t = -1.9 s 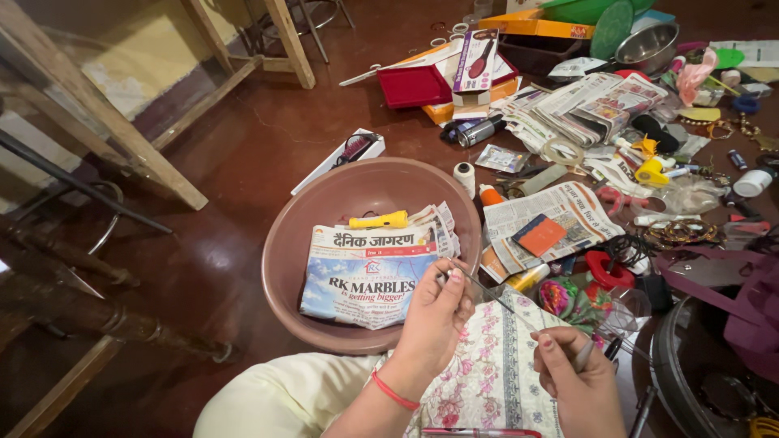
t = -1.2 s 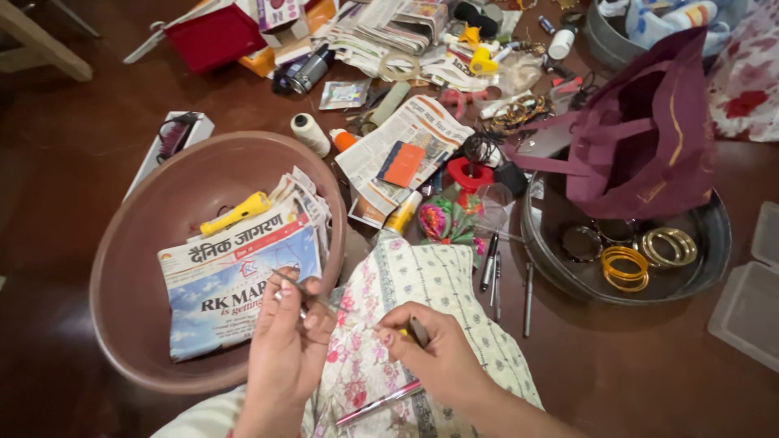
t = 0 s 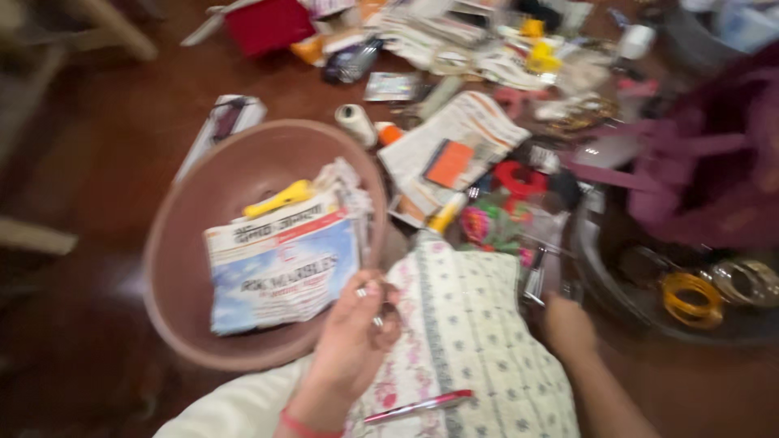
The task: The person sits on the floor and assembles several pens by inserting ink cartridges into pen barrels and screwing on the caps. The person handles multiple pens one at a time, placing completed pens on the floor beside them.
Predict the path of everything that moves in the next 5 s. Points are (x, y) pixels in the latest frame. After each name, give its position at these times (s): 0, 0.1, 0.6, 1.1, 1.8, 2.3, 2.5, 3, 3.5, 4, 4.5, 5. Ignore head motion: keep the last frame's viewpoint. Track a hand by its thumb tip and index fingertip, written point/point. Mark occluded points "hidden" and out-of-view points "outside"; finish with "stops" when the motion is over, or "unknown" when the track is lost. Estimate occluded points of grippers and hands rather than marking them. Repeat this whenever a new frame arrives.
silver pen barrel (tip half): (531, 300) (535, 298) (487, 283) (443, 304) (444, 309) (446, 307) (445, 308) (448, 310) (447, 313) (447, 311) (447, 306) (467, 339)
silver pen cap (top half): (370, 309) (368, 309) (357, 303) (339, 297) (321, 292) (319, 293) (321, 293) (322, 296) (326, 298) (332, 298) (344, 299) (326, 305)
dark ink refill: (396, 317) (397, 318) (389, 308) (385, 295) (380, 298) (389, 298) (388, 297) (389, 300) (387, 304) (388, 301) (394, 300) (422, 311)
left hand: (373, 287)/(380, 285) (371, 287)/(377, 286) (366, 284)/(369, 283) (345, 277)/(349, 275) (319, 268)/(326, 265) (316, 270)/(324, 264) (318, 269)/(326, 263) (322, 271)/(329, 270) (329, 272)/(336, 274) (337, 276)/(343, 276) (353, 283)/(360, 280) (328, 286)/(332, 287)
right hand: (534, 308)/(540, 304) (531, 307)/(539, 302) (467, 292)/(461, 291) (420, 322)/(419, 324) (420, 324)/(423, 338) (422, 320)/(426, 344) (422, 321)/(426, 346) (426, 325)/(432, 347) (426, 331)/(433, 350) (426, 326)/(432, 346) (423, 320)/(429, 340) (451, 355)/(454, 367)

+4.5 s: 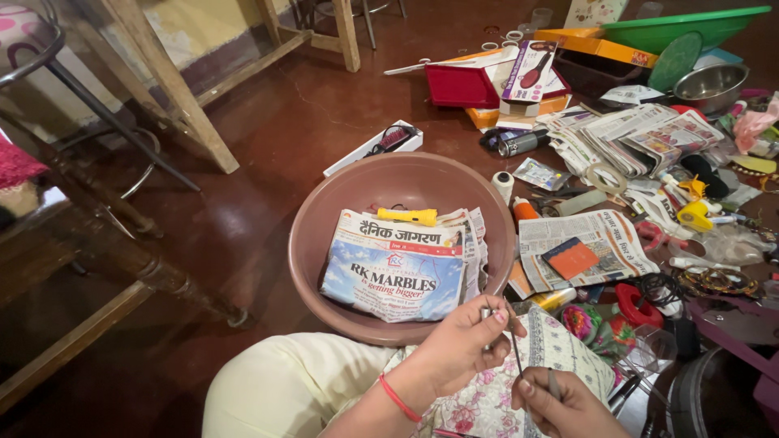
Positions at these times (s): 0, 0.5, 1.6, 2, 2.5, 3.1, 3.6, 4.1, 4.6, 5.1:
silver pen barrel (tip half): (554, 386) (565, 428) outside outside (640, 434) (670, 431) (581, 411) (573, 401) (569, 397) (569, 388)
silver pen cap (top half): (486, 324) (465, 320) (498, 341) (500, 345) (494, 347) (477, 340) (485, 339) (484, 337) (486, 338) (491, 342)
dark ink refill: (516, 350) (527, 377) outside hidden hidden hidden hidden hidden hidden hidden
white ink refill: hidden hidden (636, 427) (636, 427) (642, 420) (628, 415) (529, 384) (520, 379) (520, 373) (520, 368)
small yellow cutter: hidden hidden hidden hidden hidden hidden (565, 421) (556, 411) (553, 409) (549, 397)
left hand: (501, 314)/(508, 316) (474, 306)/(475, 308) (507, 327)/(514, 334) (511, 331)/(515, 340) (504, 334)/(509, 341) (487, 324)/(492, 328) (501, 329)/(506, 335) (500, 330)/(505, 335) (504, 335)/(507, 342) (510, 342)/(513, 347)
right hand: (524, 385)/(519, 408) (544, 433)/outside outside outside outside outside/(628, 437) (544, 433)/(545, 431) (536, 424)/(538, 424) (532, 421)/(536, 420) (531, 412)/(533, 409)

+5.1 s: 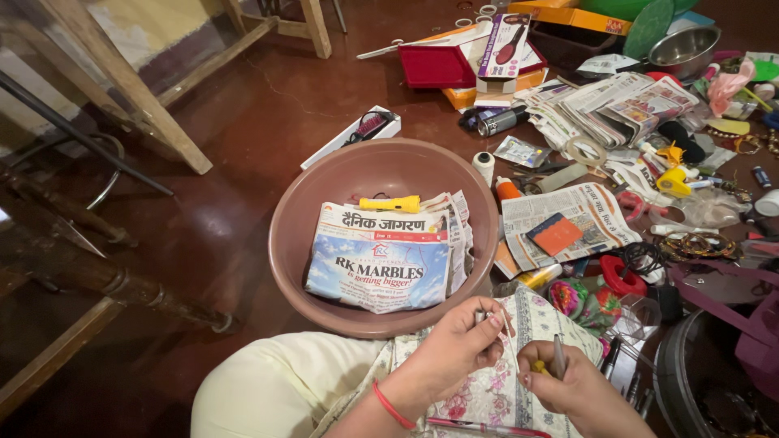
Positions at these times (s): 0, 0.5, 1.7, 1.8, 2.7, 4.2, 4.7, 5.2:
silver pen barrel (tip half): (559, 356) (557, 355) (555, 350) (551, 347) (555, 325) (557, 328) (533, 334) (513, 343)
silver pen cap (top half): (480, 318) (479, 315) (475, 316) (478, 317) (476, 329) (505, 369) (491, 356) (491, 366)
white ink refill: (510, 341) (511, 340) (506, 344) (507, 340) (495, 350) (508, 404) (496, 390) (493, 379)
small yellow cutter: (539, 366) (536, 364) (534, 360) (529, 357) (541, 342) (550, 318) (523, 347) (523, 378)
left hand: (499, 317)/(501, 321) (496, 314)/(499, 318) (493, 322)/(502, 317) (496, 314)/(503, 321) (492, 319)/(495, 331) (527, 374)/(528, 387) (514, 353)/(516, 373) (504, 340)/(519, 368)
right hand: (523, 383)/(524, 379) (521, 380)/(524, 377) (518, 372)/(520, 372) (516, 366)/(515, 367) (562, 320)/(548, 322) (577, 308)/(559, 305) (548, 320)/(525, 330) (526, 329)/(506, 342)

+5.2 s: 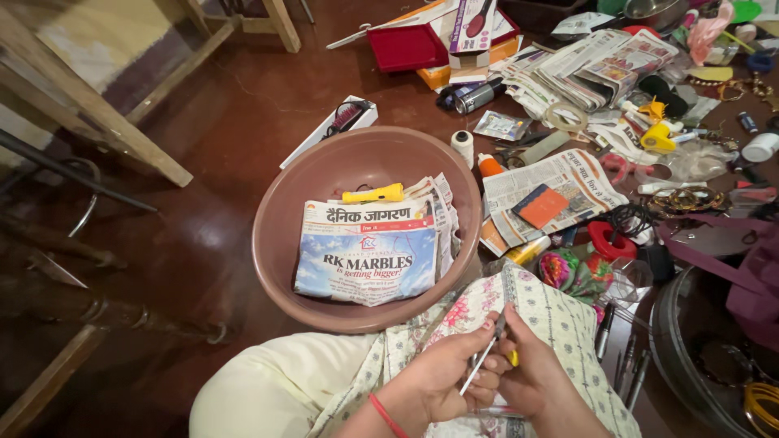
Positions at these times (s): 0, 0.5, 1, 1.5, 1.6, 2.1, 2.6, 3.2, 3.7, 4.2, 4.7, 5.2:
silver pen barrel (tip half): (500, 324) (496, 333) (507, 329) (496, 322) (492, 320) (487, 324) (486, 329) (496, 329) (509, 319) (478, 316) (443, 296) (463, 340)
silver pen cap (top half): (477, 351) (476, 363) (447, 375) (461, 375) (462, 372) (438, 371) (440, 377) (447, 391) (441, 339) (432, 319) (385, 298) (413, 318)
white ink refill: (478, 364) (490, 359) (497, 364) (476, 358) hidden hidden hidden hidden hidden (444, 304) (393, 278) (429, 302)
small yellow cutter: (514, 356) (508, 370) (516, 367) (506, 367) (501, 367) (495, 369) (495, 379) (504, 386) (523, 351) (493, 365) (499, 372) (512, 373)
left hand: (488, 322)/(504, 350) (489, 329)/(511, 351) (488, 392)/(487, 348) (497, 367)/(503, 349) (494, 360)/(505, 341) (480, 376)/(480, 330) (478, 384)/(484, 352) (488, 417)/(488, 368) (459, 354)/(467, 307) (462, 316)/(466, 307) (412, 289)/(416, 281) (442, 324)/(450, 319)
right hand: (512, 308)/(494, 323) (501, 323)/(485, 338) (515, 316)/(501, 326) (513, 310)/(489, 320) (507, 309)/(482, 321) (501, 307)/(469, 325) (499, 321)/(468, 340) (510, 326)/(479, 349) (532, 303)/(509, 310) (516, 309)/(464, 321) (516, 305)/(458, 307) (499, 334)/(475, 332)

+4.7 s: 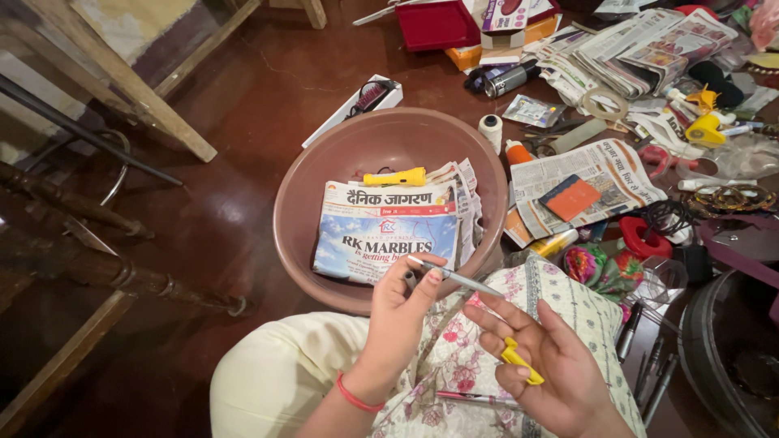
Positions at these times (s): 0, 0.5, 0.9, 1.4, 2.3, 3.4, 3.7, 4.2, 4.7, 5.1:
silver pen barrel (tip half): (469, 283) (485, 329) (509, 331) (500, 344) (494, 329) (497, 324) (502, 329) stops
silver pen cap (top half): (409, 281) (436, 303) (442, 300) (443, 302) (443, 294) (459, 297) (452, 294) (450, 303) (440, 304) (438, 301)
white ink refill: (417, 262) (452, 289) (493, 281) (474, 311) (473, 301) (474, 293) (475, 303) hidden hidden hidden
left hand: (437, 274)/(441, 266) (466, 311)/(474, 307) (459, 317)/(475, 277) (460, 321)/(473, 272) (457, 309)/(474, 270) (455, 309)/(480, 269) (452, 305)/(465, 270) (449, 316)/(466, 302) (447, 321)/(456, 303) (452, 315)/(460, 304)
right hand: (544, 298)/(483, 296) (523, 325)/(497, 322) (515, 344)/(501, 348) (520, 368)/(508, 368) (515, 359)/(502, 356) (517, 349)/(504, 350) (526, 353)/(513, 354) (523, 354)/(509, 347) (521, 355)/(509, 337) (518, 356)/(508, 336)

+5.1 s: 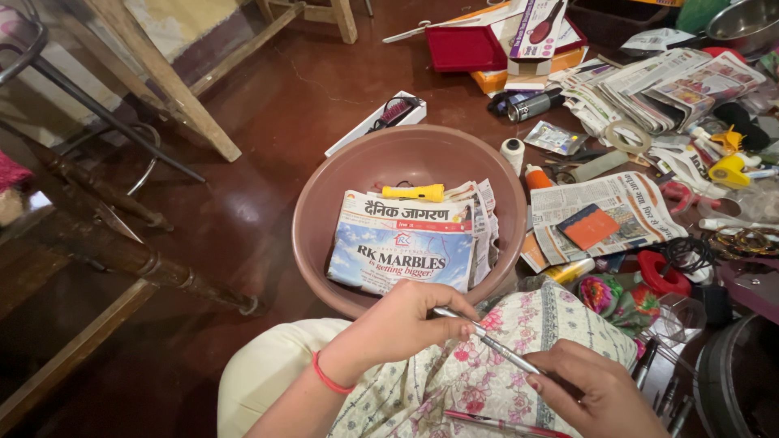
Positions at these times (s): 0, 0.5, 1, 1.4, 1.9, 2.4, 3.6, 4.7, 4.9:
silver pen barrel (tip half): (511, 356) (529, 365) (528, 361) (525, 359) (520, 359) (536, 352) (520, 343) (501, 353) (500, 369)
silver pen cap (top half): (455, 318) (458, 323) (455, 326) (457, 326) (474, 341) (458, 326) (462, 321) (483, 290) (487, 300)
left hand: (469, 333)/(477, 322) (464, 338)/(472, 326) (465, 336)/(472, 337) (469, 342)/(476, 335) (481, 353)/(487, 342) (472, 341)/(476, 331) (461, 330)/(473, 316) (482, 299)/(492, 296) (477, 300)/(493, 300)
right hand: (531, 381)/(521, 359) (533, 381)/(527, 350) (543, 379)/(539, 352) (540, 378)/(536, 350) (539, 368)/(531, 363) (563, 370)/(566, 351) (558, 352)/(547, 366) (517, 375)/(512, 409) (517, 389)/(509, 425)

